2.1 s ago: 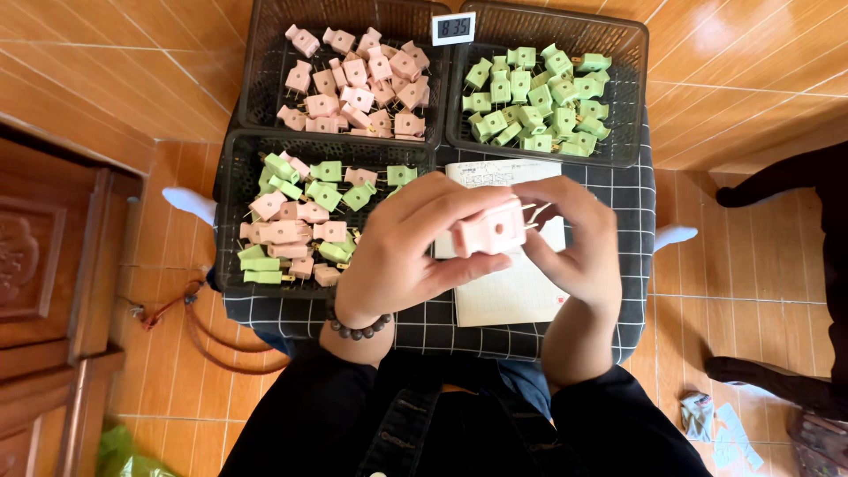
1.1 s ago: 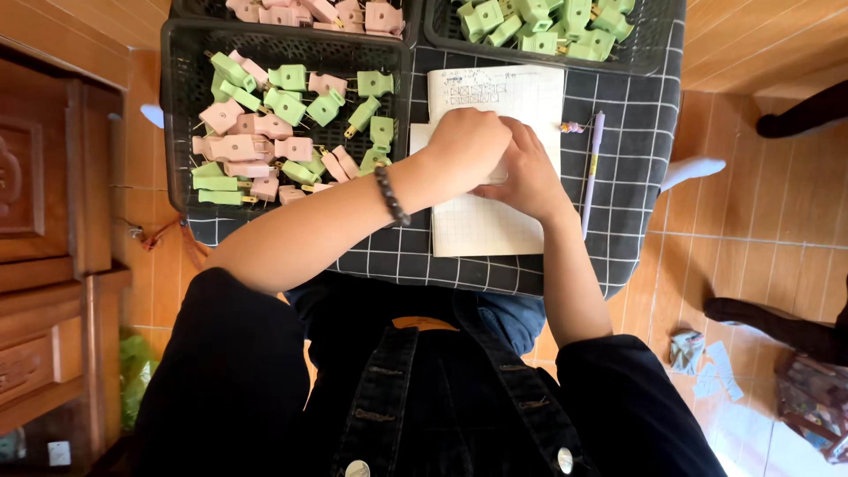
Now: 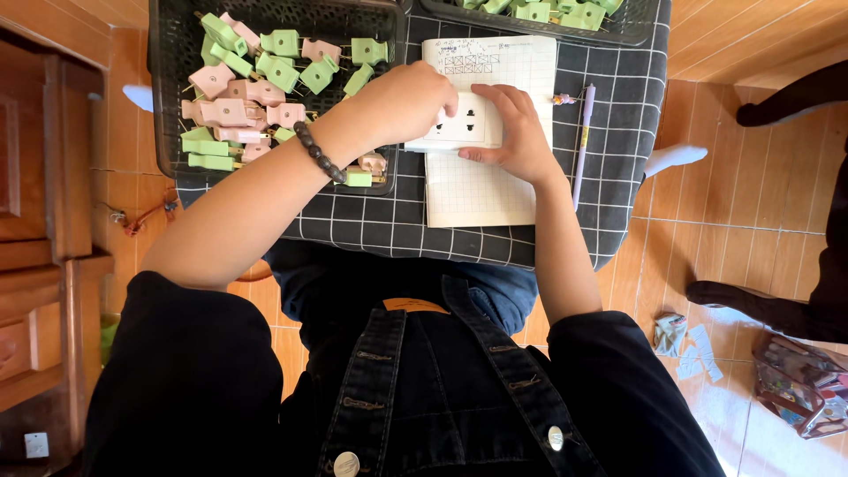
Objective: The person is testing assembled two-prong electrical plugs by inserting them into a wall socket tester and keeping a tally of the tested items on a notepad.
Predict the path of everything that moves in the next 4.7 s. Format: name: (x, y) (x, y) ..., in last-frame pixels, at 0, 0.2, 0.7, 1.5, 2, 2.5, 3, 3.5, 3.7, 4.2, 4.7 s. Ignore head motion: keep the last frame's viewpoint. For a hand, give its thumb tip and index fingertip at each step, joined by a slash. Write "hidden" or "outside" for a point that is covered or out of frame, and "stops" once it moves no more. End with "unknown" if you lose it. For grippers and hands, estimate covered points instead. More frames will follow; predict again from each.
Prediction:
lilac pen with charm: (583, 143) (583, 143) (583, 143) (583, 143) (583, 143) (583, 143) (583, 143) (582, 150) (601, 142) (603, 84) (542, 96)
left hand: (426, 113)/(446, 121) (438, 118)/(439, 124) (433, 111)/(438, 119) (471, 109)/(469, 118) (469, 116)/(472, 110) (445, 154)/(449, 124) (426, 292)/(444, 258) (464, 306)/(477, 288) (474, 312)/(484, 302) (481, 309)/(477, 307) (485, 312)/(481, 311)
right hand: (459, 156)/(472, 94) (457, 156)/(471, 94) (456, 157)/(471, 93) (458, 157)/(475, 95) (459, 153)/(470, 98) (456, 161)/(469, 97) (525, 145)/(560, 120) (554, 174)/(574, 179) (573, 166)/(581, 172) (569, 39)/(577, 52) (497, 61)/(500, 64)

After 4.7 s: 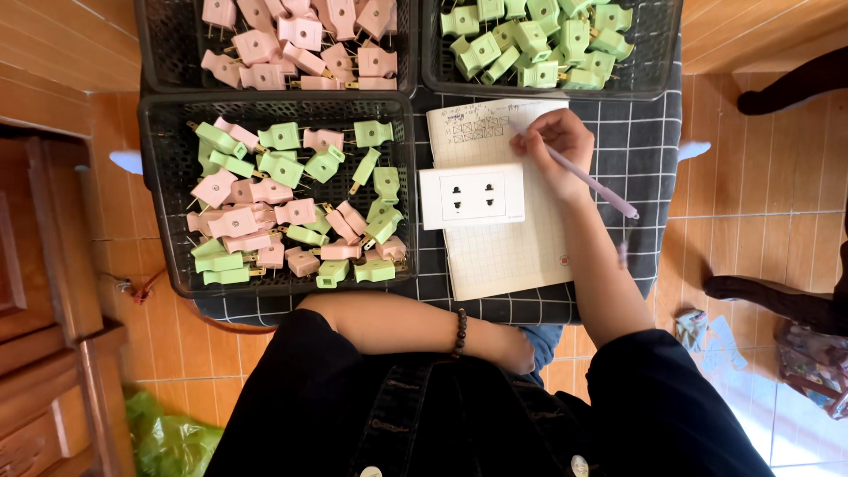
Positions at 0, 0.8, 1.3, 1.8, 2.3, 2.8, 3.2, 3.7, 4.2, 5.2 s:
pink two-prong plug: (323, 139) (323, 139) (323, 139) (323, 139) (323, 139) (323, 139) (323, 139) (381, 180) (535, 287) (560, 287)
lilac pen with charm: (574, 168) (577, 158) (575, 152) (573, 153) (575, 188) (606, 214) (593, 228) stops
left hand: (520, 356)/(516, 355) (525, 357)/(518, 357) (530, 362)/(519, 359) (526, 363)/(518, 363) (524, 359)/(517, 358) (533, 385)/(538, 384) (425, 292)/(428, 291) (329, 167)/(338, 143) (509, 302)/(523, 290) (532, 351)/(515, 280)
right hand: (520, 133)/(522, 134) (516, 120)/(530, 127) (519, 114)/(532, 136) (513, 120)/(527, 140) (533, 131)/(543, 138) (611, 171)/(604, 159) (633, 216)/(632, 201) (602, 236)/(593, 232) (624, 338)/(642, 260) (588, 314)/(593, 252)

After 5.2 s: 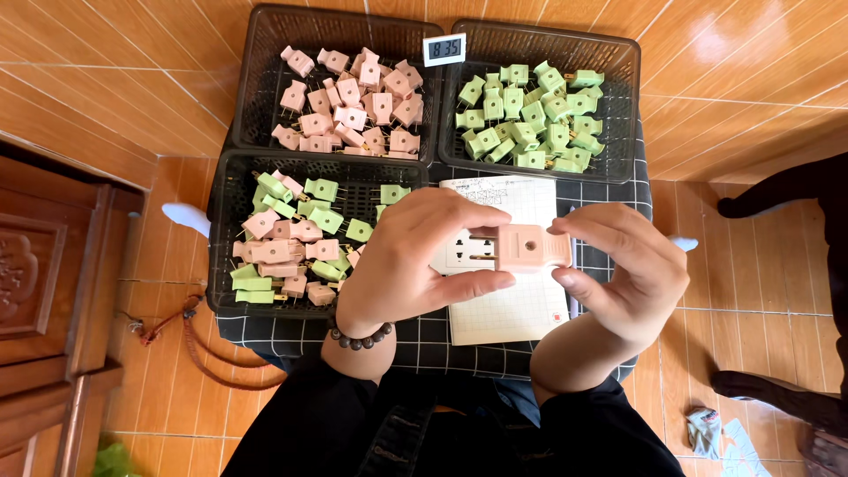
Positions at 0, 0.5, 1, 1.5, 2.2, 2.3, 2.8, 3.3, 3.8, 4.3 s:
pink two-prong plug: (533, 248) (526, 249) (521, 247) (521, 244) (526, 238) (518, 239) (526, 248) (518, 237) stops
left hand: (510, 278)/(499, 225) (513, 255)/(512, 221) (511, 268)/(514, 232) (509, 265)/(512, 236) (498, 256)/(502, 217) (490, 244)/(500, 224) (505, 264)/(515, 239) (504, 246)/(516, 221) (514, 256)/(518, 213) (502, 262)/(509, 228)
right hand: (553, 269)/(556, 229) (531, 279)/(547, 251) (527, 248)/(535, 217) (525, 244)/(535, 213) (548, 264)/(564, 225) (537, 261)/(558, 233) (539, 253)/(556, 242) (522, 267)/(556, 241) (524, 264)/(552, 242) (528, 245)/(547, 218)

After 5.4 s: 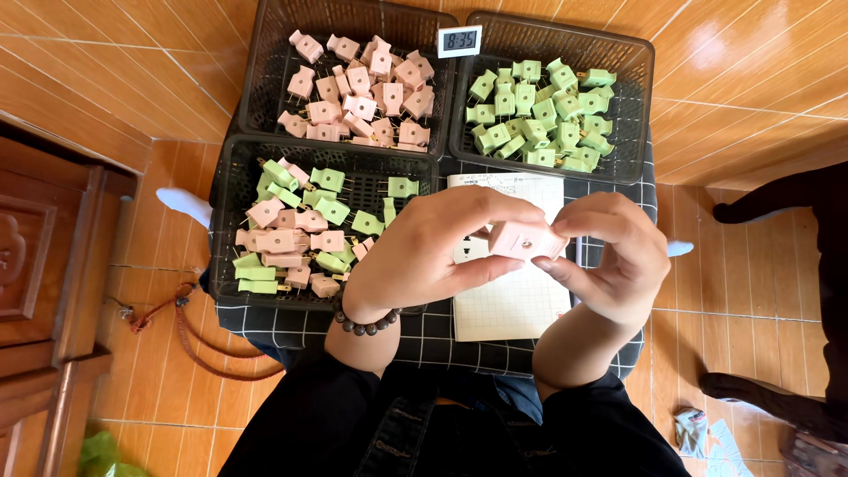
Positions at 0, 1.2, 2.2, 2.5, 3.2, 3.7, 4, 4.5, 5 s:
pink two-prong plug: (527, 241) (540, 246) (547, 246) (540, 239) (536, 229) (528, 216) (535, 218) (544, 241) (498, 230)
left hand: (520, 261)/(533, 222) (531, 255)/(549, 225) (531, 260)/(552, 232) (525, 246)/(547, 216) (519, 253)/(520, 210) (519, 239)/(529, 208) (503, 221)/(524, 231) (536, 269)/(546, 214) (487, 251)/(501, 216)
right hand: (535, 255)/(559, 231) (519, 243)/(522, 210) (523, 222)/(540, 223) (506, 228)/(539, 219) (533, 256)/(556, 219) (549, 220)/(543, 186) (545, 235)/(544, 201) (547, 263)/(578, 235) (517, 250)/(528, 216)

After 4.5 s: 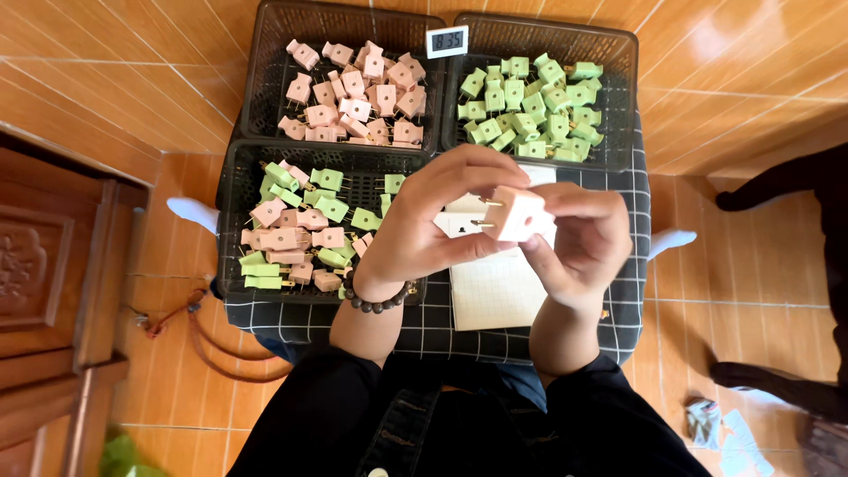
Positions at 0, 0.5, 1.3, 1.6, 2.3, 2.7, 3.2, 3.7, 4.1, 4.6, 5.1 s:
pink two-prong plug: (519, 215) (485, 214) hidden hidden (479, 222) (483, 219) (487, 216) (492, 213) hidden hidden hidden
left hand: (512, 240)/(518, 188) (476, 234)/(487, 201) (503, 231)/(499, 227) (509, 222)/(504, 231) (469, 224)/(486, 232) (477, 226)/(471, 236) (473, 243)/(467, 218) (487, 226)/(491, 214) (486, 222)/(493, 234) (492, 237)/(502, 230) (509, 224)/(510, 194)
right hand: (525, 237)/(553, 209) (507, 235)/(517, 202) (495, 252)/(502, 202) (494, 255)/(497, 202) (491, 261)/(493, 204) (488, 260)/(491, 203) (489, 261)/(491, 203) (489, 261)/(491, 205) (489, 259)/(493, 218) (491, 258)/(496, 201) (489, 257)/(495, 206)

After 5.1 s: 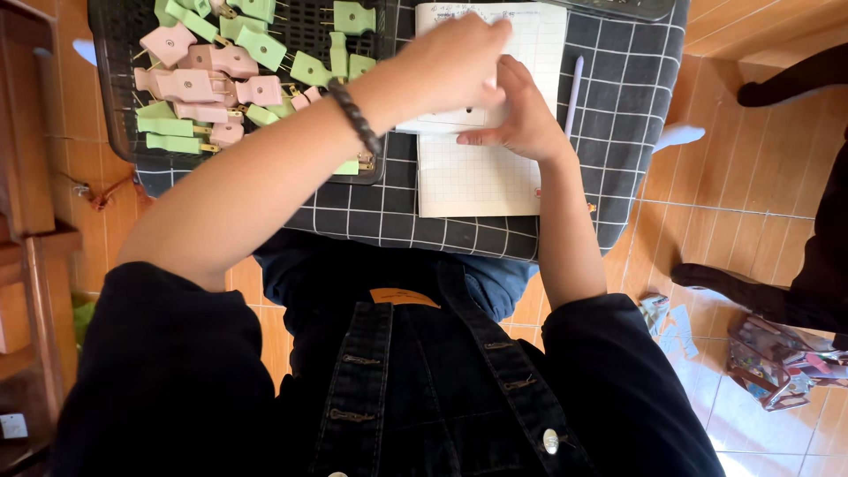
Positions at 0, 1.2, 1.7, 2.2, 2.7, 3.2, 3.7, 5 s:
pink two-prong plug: hidden hidden hidden (450, 88) (427, 81) hidden hidden hidden
lilac pen with charm: (571, 113) (571, 113) (571, 113) (571, 113) (571, 113) (571, 113) (565, 138) (793, 111)
left hand: (488, 99)/(495, 56) (454, 111)/(456, 103) (438, 119)/(432, 97) (464, 113)/(458, 75) (423, 92)/(437, 55) (413, 38)/outside (455, 310)/(480, 293) (484, 306)/(483, 305)
right hand: (459, 143)/(474, 73) (465, 140)/(466, 71) (457, 145)/(466, 71) (461, 150)/(470, 72) (459, 156)/(471, 76) (459, 157)/(475, 75) (547, 156)/(566, 158) (724, 114)/(754, 121)

